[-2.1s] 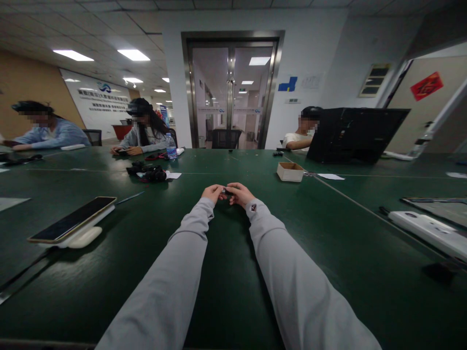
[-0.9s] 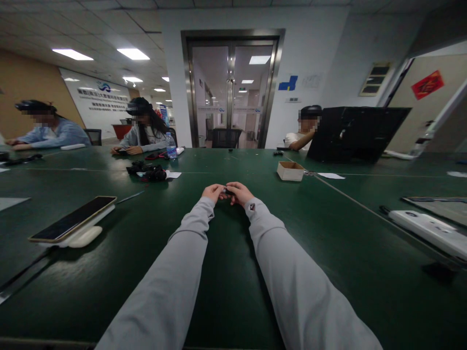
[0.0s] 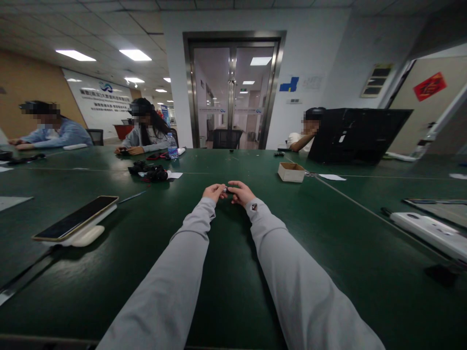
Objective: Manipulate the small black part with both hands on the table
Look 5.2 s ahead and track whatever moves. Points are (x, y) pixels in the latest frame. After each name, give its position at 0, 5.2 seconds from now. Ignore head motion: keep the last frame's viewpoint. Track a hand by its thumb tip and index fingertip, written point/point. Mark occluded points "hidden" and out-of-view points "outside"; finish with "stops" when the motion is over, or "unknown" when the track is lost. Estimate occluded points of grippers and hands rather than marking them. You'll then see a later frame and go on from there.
right hand: (228, 188)/(229, 183) (298, 222)/(287, 215)

